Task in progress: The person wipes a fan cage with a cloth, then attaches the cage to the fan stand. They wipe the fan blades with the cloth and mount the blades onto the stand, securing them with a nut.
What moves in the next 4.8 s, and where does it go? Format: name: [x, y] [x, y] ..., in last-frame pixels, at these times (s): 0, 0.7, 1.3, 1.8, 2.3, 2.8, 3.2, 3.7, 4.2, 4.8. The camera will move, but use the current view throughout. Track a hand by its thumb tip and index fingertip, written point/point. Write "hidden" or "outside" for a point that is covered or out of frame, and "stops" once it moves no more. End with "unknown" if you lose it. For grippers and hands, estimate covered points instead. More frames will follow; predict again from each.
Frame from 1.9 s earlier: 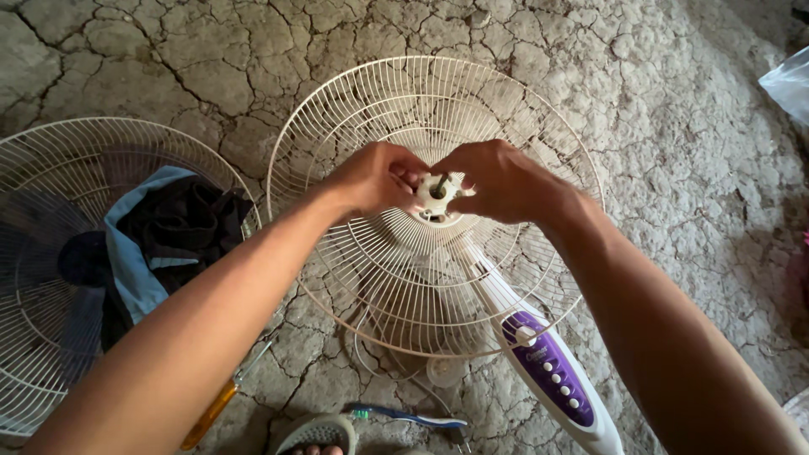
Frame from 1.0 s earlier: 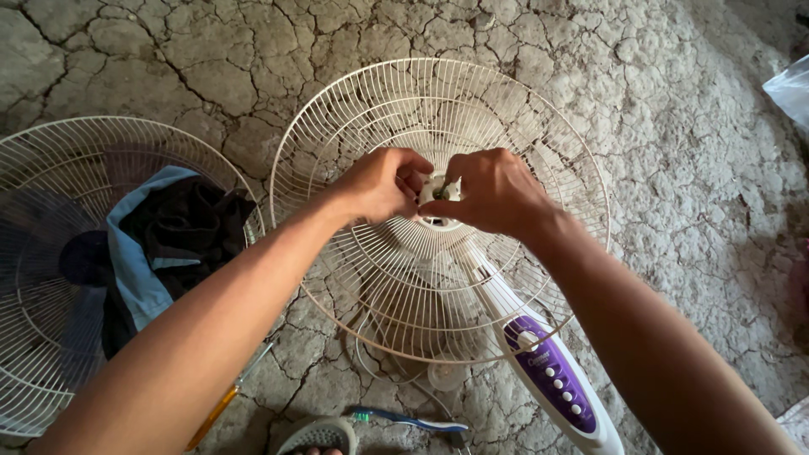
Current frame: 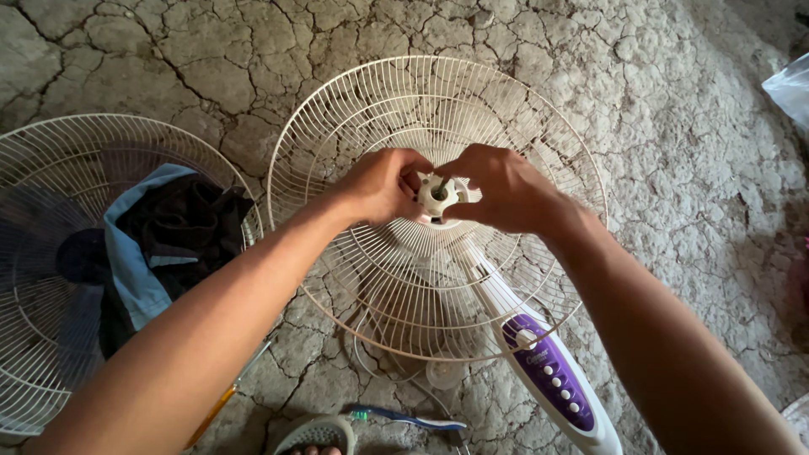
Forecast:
left hand: [426, 222]/[427, 185] [418, 220]/[425, 177] [417, 221]/[422, 165] [429, 240]/[418, 185] [428, 245]/[421, 177] [427, 244]/[421, 172] [427, 243]/[422, 174] [429, 245]/[419, 171] stops
right hand: [443, 213]/[434, 179] [437, 206]/[434, 179] [426, 216]/[452, 187] [445, 207]/[438, 179] [487, 208]/[459, 189] [489, 199]/[471, 188] [487, 199]/[453, 175] [487, 203]/[455, 182] [488, 201]/[470, 193] [477, 191]/[468, 193]

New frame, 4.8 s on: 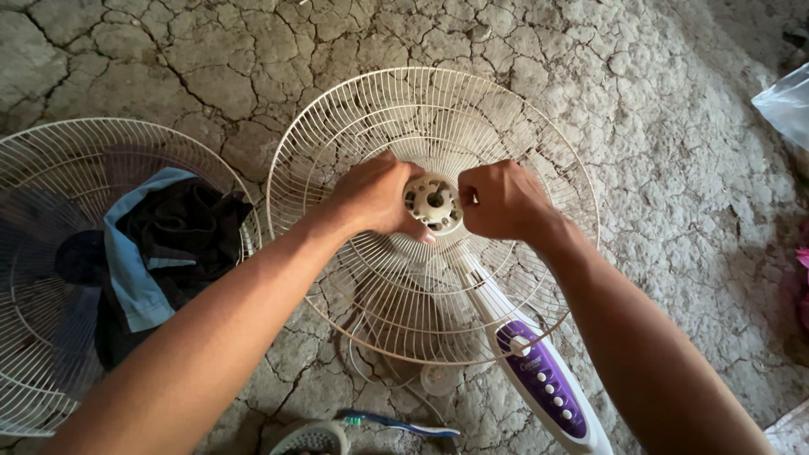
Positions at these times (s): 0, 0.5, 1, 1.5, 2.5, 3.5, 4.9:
left hand: [426, 251]/[417, 182] [426, 250]/[419, 186] [425, 250]/[420, 183] [431, 249]/[414, 186] [432, 249]/[417, 178] [432, 267]/[424, 180] [441, 252]/[423, 181]
right hand: [477, 201]/[467, 203] [476, 207]/[450, 190] [437, 221]/[428, 191] [429, 220]/[438, 181] [425, 221]/[453, 196] [445, 221]/[430, 193] [425, 214]/[446, 198]

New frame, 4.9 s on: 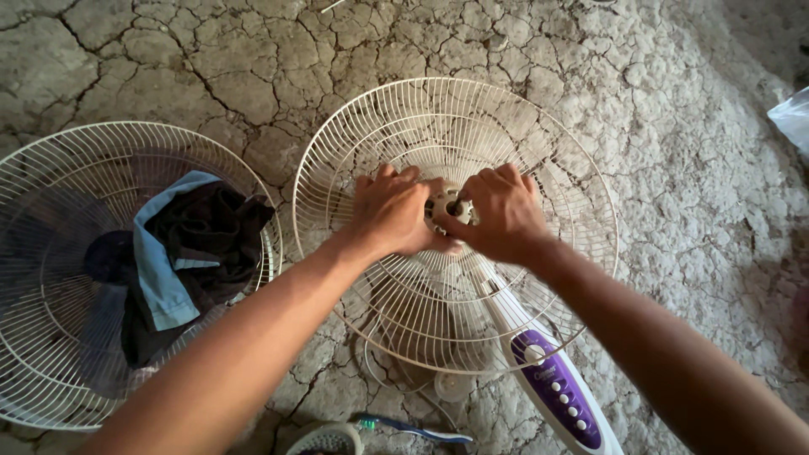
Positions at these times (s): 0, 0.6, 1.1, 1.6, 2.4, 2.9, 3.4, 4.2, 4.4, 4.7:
right hand: [443, 220]/[464, 205] [456, 228]/[445, 198] [452, 228]/[456, 199] [445, 225]/[465, 201] [446, 221]/[473, 211] [465, 225]/[443, 195] [461, 227]/[445, 196] [458, 227]/[448, 195] [457, 225]/[450, 190] [463, 223]/[454, 184]

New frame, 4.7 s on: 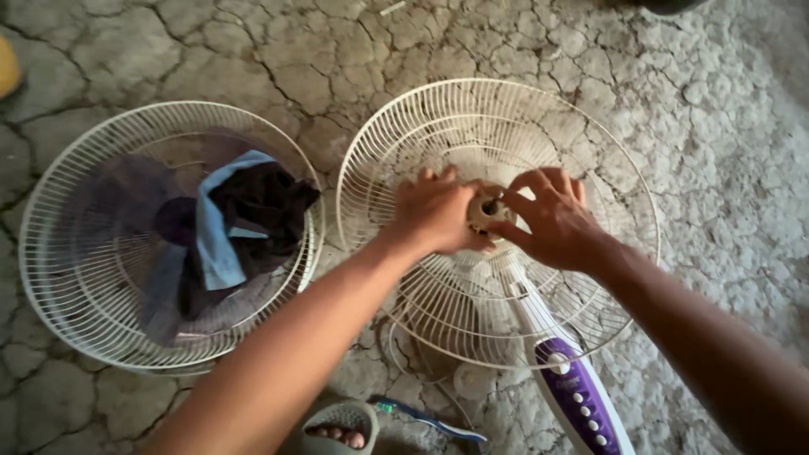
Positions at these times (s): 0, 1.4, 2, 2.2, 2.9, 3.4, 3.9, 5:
white plastic lock nut: [488, 210] [472, 203] stops
translucent purple fan blades: [176, 221] [158, 190] [118, 148] [99, 109] [60, 110] [109, 40] outside [285, 51]
black and light blue cloth: [247, 226] [233, 221] [237, 56] [183, 33] [260, 22] outside [248, 142] [375, 14]
left hand: [493, 257]/[484, 191] [182, 197]/[142, 180] [172, 156]/[80, 104] [173, 128]/[69, 40] [165, 116]/[29, 18] [185, 76]/outside outside [274, 9]/[324, 31]
right hand: [495, 233]/[490, 193] [260, 187]/[238, 173] [290, 63]/outside [225, 77]/[184, 14] outside [346, 8]/outside [248, 173]/[222, 88] outside

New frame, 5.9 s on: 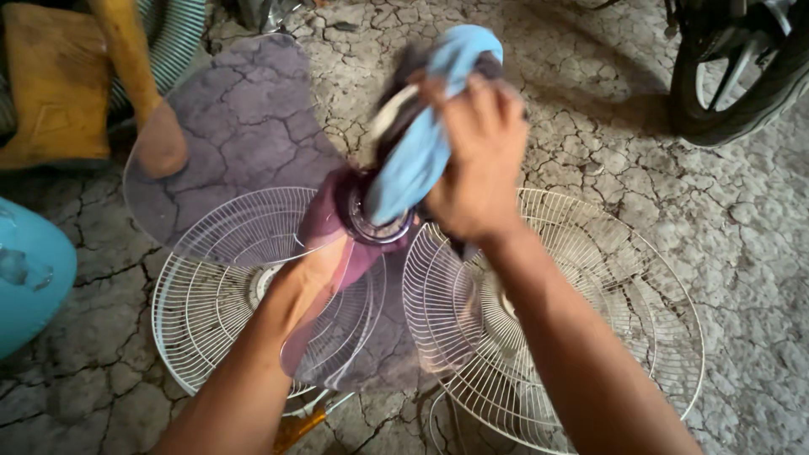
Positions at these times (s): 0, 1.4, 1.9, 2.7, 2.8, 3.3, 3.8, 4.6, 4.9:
translucent purple fan blades: [374, 209] [340, 192] [417, 186] [368, 165] [346, 173] [338, 182] [337, 160] [376, 162] [390, 176]
black and light blue cloth: [423, 133] [367, 149] [299, 189] [441, 145] [378, 166] [377, 134] [377, 163] [394, 198] [409, 206]
left hand: [349, 163]/[396, 177] [375, 151]/[407, 159] [373, 148]/[394, 146] [323, 132]/[376, 132] [321, 126]/[376, 112] [323, 109]/[380, 96] [318, 100]/[365, 125] [351, 137]/[375, 102] [364, 152]/[396, 120]
right hand: [421, 135]/[435, 67] [351, 167]/[356, 102] [288, 244]/[267, 162] [392, 119]/[430, 52] [345, 164]/[367, 80] [376, 168]/[389, 95] [373, 185]/[397, 121] [384, 189]/[408, 130] [391, 193]/[423, 140]

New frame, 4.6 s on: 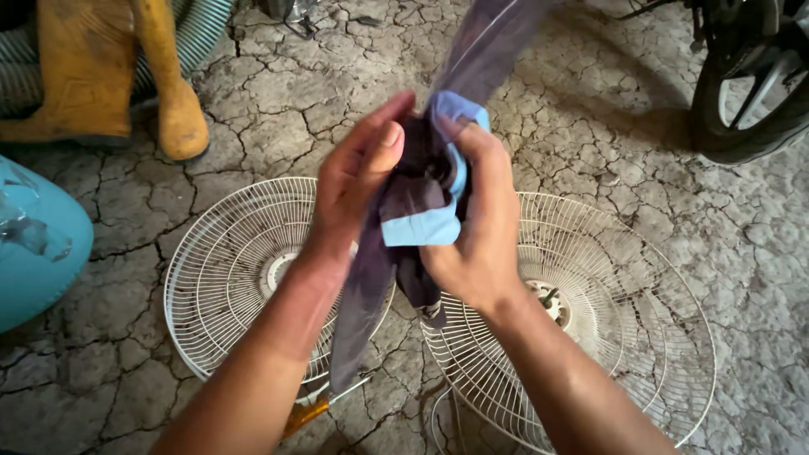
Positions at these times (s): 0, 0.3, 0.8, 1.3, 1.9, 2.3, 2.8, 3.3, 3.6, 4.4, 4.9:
translucent purple fan blades: [415, 158] [427, 174] [426, 183] [437, 208] [440, 184] [426, 182] [420, 172] [416, 175] [421, 175] [415, 174] [424, 173]
black and light blue cloth: [430, 196] [445, 205] [474, 190] [459, 215] [485, 204] [476, 205] [451, 212] [440, 211] [442, 212] [465, 222] [448, 213]
left hand: [394, 131]/[418, 98] [406, 147]/[437, 118] [391, 162]/[423, 128] [425, 160]/[479, 147] [414, 177]/[460, 159] [417, 175]/[455, 139] [375, 148]/[430, 124] [380, 152]/[430, 130] [376, 151]/[426, 133] [369, 147]/[419, 129] [381, 145]/[428, 128]
right hand: [421, 186]/[450, 129] [428, 191]/[465, 140] [444, 193]/[467, 142] [417, 241]/[467, 176] [479, 198]/[487, 150] [460, 239]/[488, 176] [447, 220]/[465, 157] [435, 227]/[437, 172] [414, 248]/[424, 184] [412, 259]/[424, 179] [438, 246]/[445, 160]

